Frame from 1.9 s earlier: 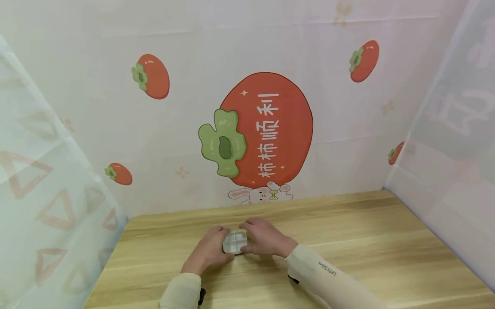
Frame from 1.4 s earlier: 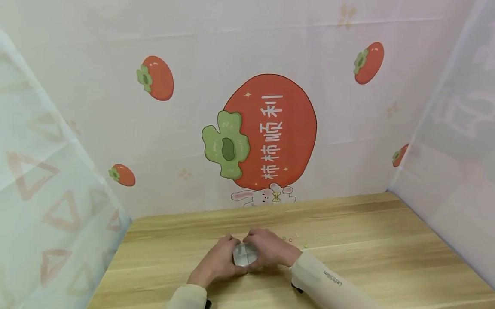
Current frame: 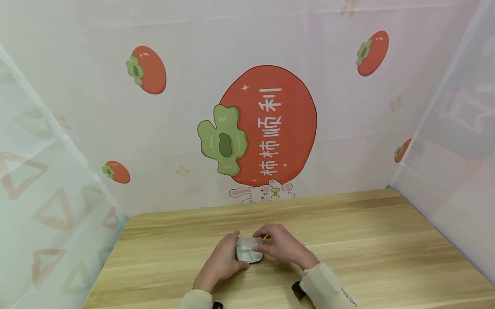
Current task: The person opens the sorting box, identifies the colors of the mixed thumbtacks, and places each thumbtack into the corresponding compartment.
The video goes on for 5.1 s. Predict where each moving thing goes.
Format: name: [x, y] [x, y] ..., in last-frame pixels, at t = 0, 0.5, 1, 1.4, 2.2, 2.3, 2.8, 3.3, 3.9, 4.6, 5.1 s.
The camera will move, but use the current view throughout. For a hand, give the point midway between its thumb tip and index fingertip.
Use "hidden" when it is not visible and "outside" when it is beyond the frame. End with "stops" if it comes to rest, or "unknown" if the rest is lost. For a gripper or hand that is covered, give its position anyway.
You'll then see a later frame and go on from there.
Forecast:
yellow thumbtack: hidden hidden hidden hidden [278, 251] [278, 251] [278, 249] [276, 234] [279, 225] [265, 234] [259, 240]
right hand: [249, 244] [251, 233] [255, 229] [258, 229] [279, 253] [279, 253] [279, 252] [274, 237] [277, 225] [263, 236] [257, 242]

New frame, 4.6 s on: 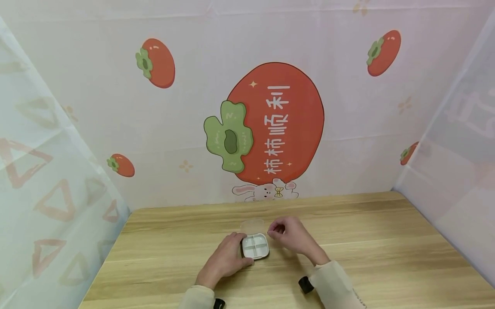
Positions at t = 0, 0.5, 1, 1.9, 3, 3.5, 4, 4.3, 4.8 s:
yellow thumbtack: [268, 233] [262, 238] stops
right hand: [266, 235] [260, 240] [259, 242] [259, 242] [289, 232] [289, 246] stops

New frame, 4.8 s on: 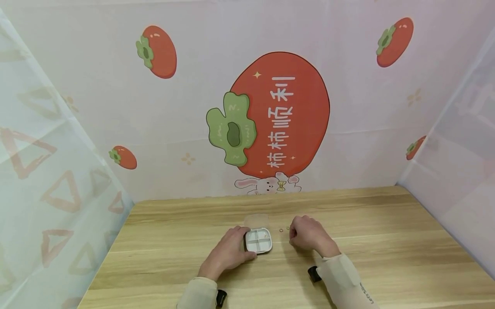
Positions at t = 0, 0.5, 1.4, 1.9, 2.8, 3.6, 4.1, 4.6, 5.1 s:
green thumbtack: [291, 241] [285, 233] [281, 223] [277, 225] [269, 237] [266, 244] stops
right hand: [291, 244] [284, 237] [280, 226] [275, 228] [266, 241] [263, 246] stops

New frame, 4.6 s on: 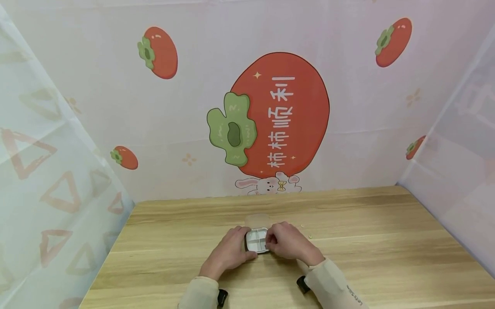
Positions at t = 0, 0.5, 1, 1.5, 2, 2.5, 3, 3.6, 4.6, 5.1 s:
green thumbtack: [298, 239] [298, 239] [298, 239] [298, 239] [298, 239] [298, 239] [298, 239] [297, 239] [286, 232] [279, 225]
right hand: [264, 247] [264, 247] [264, 247] [264, 246] [270, 241] [288, 234] [297, 237] [300, 240] [287, 235] [276, 227]

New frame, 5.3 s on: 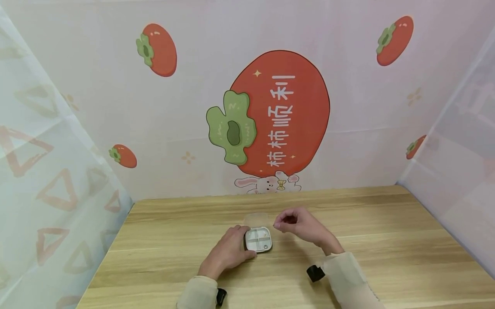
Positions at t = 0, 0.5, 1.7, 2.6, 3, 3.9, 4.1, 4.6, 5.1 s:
green thumbtack: [274, 225] [269, 233] [266, 241] stops
right hand: [272, 228] [267, 236] [263, 243] [263, 243] [263, 244] [267, 240] [272, 236] [294, 229] [309, 235]

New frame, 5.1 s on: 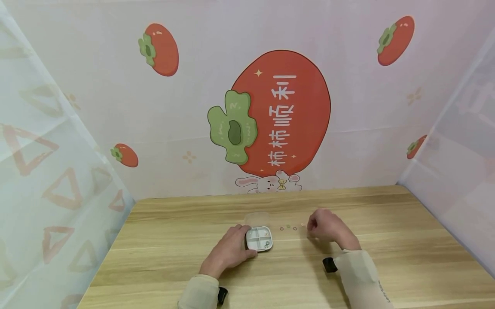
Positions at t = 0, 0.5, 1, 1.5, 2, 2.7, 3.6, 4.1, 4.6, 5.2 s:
white thumbtack: [310, 236] [310, 236] [303, 230] [287, 226] [278, 228] [263, 235] [257, 241] [257, 241] [257, 242] hidden
right hand: [310, 235] [312, 239] [305, 232] [287, 229] [276, 231] [261, 238] [253, 243] stops

